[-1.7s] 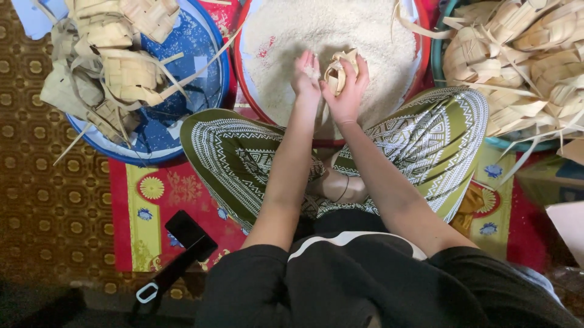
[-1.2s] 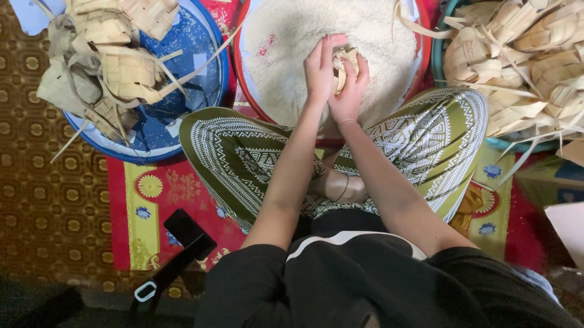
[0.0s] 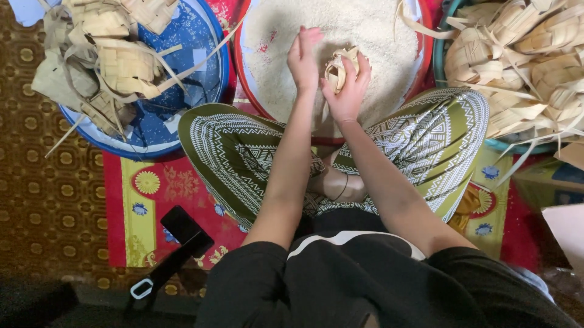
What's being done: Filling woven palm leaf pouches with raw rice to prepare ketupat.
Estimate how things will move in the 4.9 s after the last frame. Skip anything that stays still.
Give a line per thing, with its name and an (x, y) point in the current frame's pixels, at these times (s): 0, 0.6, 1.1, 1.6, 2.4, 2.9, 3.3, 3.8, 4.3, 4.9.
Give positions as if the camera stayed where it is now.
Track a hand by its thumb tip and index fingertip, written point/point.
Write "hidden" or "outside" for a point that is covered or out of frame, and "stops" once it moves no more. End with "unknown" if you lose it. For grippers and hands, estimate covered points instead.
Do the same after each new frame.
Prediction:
left hand: (305, 34)/(322, 31) (294, 52)/(308, 43) (316, 36)/(323, 31) (292, 50)/(305, 48) (332, 40)/(339, 40) (291, 56)/(303, 43) (318, 29)/(341, 31) (294, 52)/(304, 56) (297, 41)/(315, 36) (294, 49)/(306, 47)

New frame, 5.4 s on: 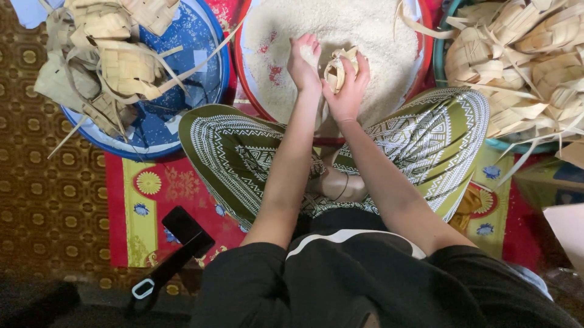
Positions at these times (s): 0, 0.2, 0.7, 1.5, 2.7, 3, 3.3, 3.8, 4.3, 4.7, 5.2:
left hand: (296, 43)/(306, 36) (311, 32)/(331, 29) (296, 50)/(307, 51) (316, 30)/(337, 32) (318, 32)/(341, 32) (309, 38)/(314, 34) (277, 68)/(257, 63) (317, 69)/(312, 48) (287, 52)/(304, 37) (336, 51)/(349, 45) (302, 53)/(312, 53)

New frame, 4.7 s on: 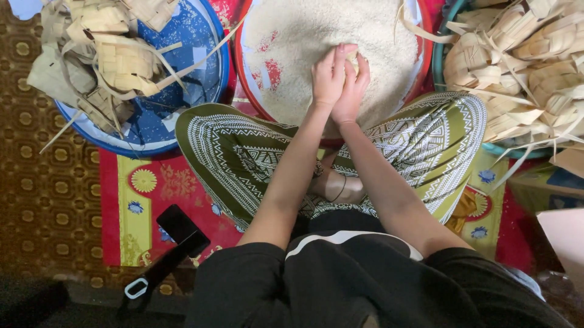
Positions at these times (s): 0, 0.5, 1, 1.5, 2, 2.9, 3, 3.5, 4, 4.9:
left hand: (336, 48)/(349, 43) (301, 50)/(311, 50) (297, 36)/(317, 21) (303, 41)/(313, 41) (277, 47)/(292, 29) (309, 45)/(319, 46) (306, 45)/(320, 46) (308, 31)/(329, 17) (295, 61)/(305, 54) (337, 46)/(346, 41)

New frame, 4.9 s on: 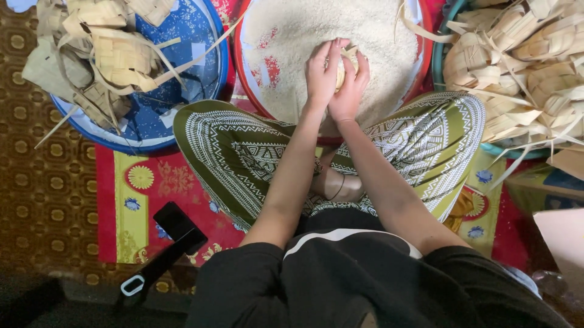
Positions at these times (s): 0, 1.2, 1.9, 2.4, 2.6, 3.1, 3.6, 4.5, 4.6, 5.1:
left hand: (337, 44)/(345, 40) (337, 45)/(350, 40) (310, 65)/(314, 51) (330, 41)/(340, 36) (324, 40)/(332, 38) (304, 53)/(313, 54) (317, 38)/(336, 37) (299, 47)/(306, 42) (297, 43)/(310, 39) (323, 41)/(330, 38)

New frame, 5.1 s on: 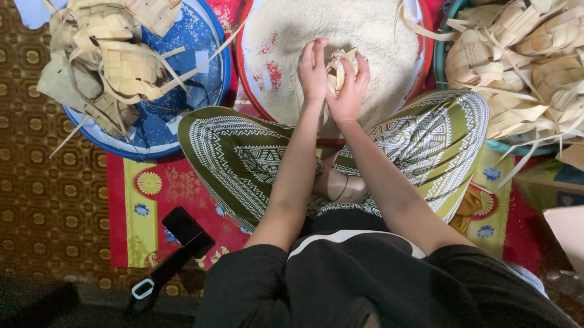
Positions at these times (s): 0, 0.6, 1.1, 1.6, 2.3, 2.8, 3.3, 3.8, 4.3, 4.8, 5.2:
left hand: (322, 45)/(329, 42) (300, 57)/(314, 46) (334, 47)/(345, 44) (315, 56)/(315, 58) (323, 45)/(330, 37) (298, 55)/(296, 52) (303, 49)/(310, 41) (342, 49)/(347, 41) (311, 58)/(309, 60) (297, 41)/(314, 33) (340, 45)/(353, 36)

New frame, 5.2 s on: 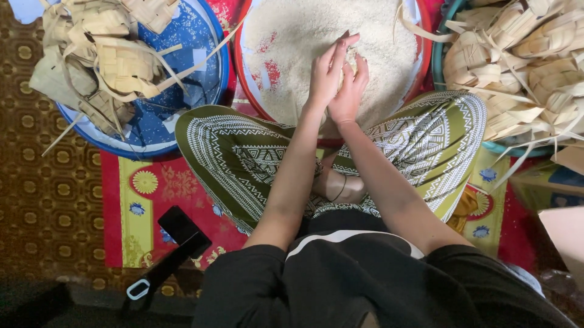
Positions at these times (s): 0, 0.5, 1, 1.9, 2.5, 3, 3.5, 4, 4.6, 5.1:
left hand: (339, 44)/(353, 35) (312, 52)/(314, 56) (300, 39)/(316, 35) (314, 47)/(315, 49) (327, 42)/(333, 42) (312, 61)/(320, 55) (336, 41)/(353, 46) (315, 59)/(323, 59) (321, 46)/(340, 48) (300, 74)/(302, 75)

